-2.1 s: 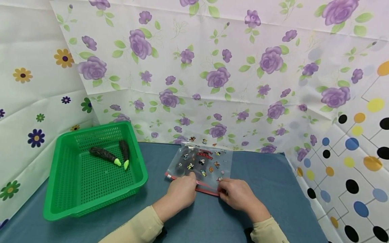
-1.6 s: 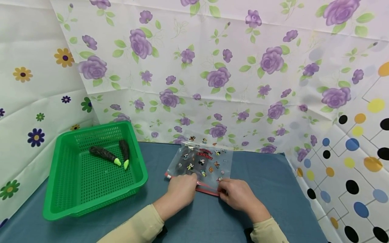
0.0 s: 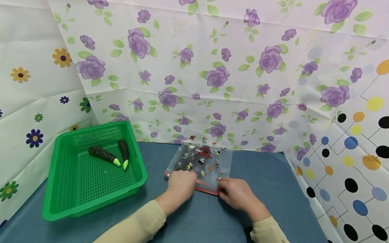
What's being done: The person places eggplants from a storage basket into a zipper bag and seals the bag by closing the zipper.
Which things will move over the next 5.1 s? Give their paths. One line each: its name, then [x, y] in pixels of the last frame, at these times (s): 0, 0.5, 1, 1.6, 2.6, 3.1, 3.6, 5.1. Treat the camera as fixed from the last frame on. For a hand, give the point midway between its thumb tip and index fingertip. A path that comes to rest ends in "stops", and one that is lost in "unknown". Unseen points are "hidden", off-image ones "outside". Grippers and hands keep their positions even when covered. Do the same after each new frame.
left hand: [188, 181] [187, 181] [190, 179] [189, 170] [178, 155] [170, 150] [166, 145] [140, 136]

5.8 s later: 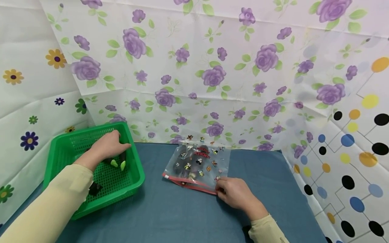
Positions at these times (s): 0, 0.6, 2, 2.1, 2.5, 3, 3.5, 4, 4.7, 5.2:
dark eggplant with green stem: [122, 155] [122, 155] [121, 154] [121, 154] [120, 154] [119, 153] [119, 152] [119, 146] [121, 140] [128, 135]
left hand: [125, 140] [124, 151] unknown

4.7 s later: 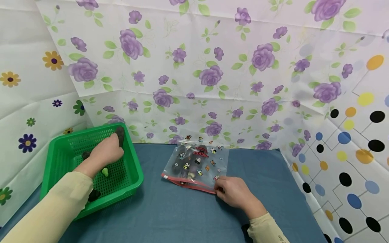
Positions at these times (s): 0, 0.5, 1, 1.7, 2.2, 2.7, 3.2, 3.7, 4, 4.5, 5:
dark eggplant with green stem: [119, 141] [126, 135] [136, 135] [148, 139] [154, 142] [160, 145] [168, 149] [176, 156] [180, 160] [184, 166] [189, 176]
left hand: [117, 140] [126, 134] [134, 134] [147, 139] [153, 142] [158, 146] [167, 150] [173, 158] [176, 164] [180, 170] [184, 180]

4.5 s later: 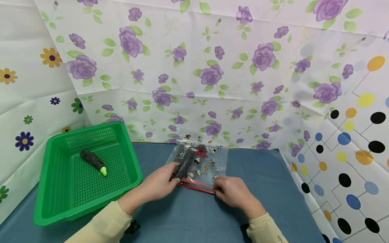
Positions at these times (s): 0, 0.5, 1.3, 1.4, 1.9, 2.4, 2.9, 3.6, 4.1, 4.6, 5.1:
dark eggplant with green stem: [184, 166] [189, 176] [187, 187] [187, 188] [185, 188] [185, 189] [185, 191] [186, 192] [187, 190] [189, 189] [191, 188]
left hand: [179, 170] [183, 180] [183, 190] [182, 190] [179, 191] [178, 191] [177, 194] [180, 193] [182, 191] [185, 188] [185, 187]

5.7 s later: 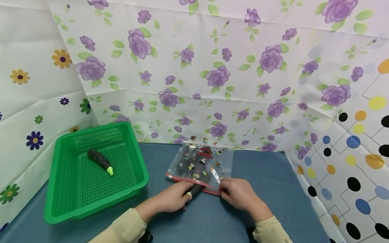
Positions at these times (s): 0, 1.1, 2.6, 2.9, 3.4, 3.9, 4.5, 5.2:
dark eggplant with green stem: [199, 186] [202, 179] [205, 174] [205, 173] [205, 171] [205, 170] stops
left hand: [192, 188] [192, 196] [193, 194] [193, 194] [195, 191] [194, 193] [197, 190] [196, 190]

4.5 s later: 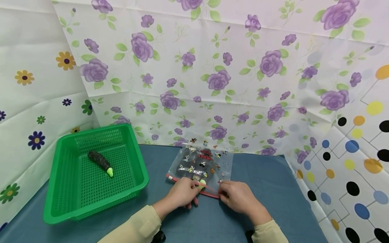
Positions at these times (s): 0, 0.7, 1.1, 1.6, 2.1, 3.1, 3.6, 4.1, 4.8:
left hand: [197, 193] [196, 192] [196, 192] [195, 195] [195, 192] [195, 177] [188, 164] [177, 156] [155, 145]

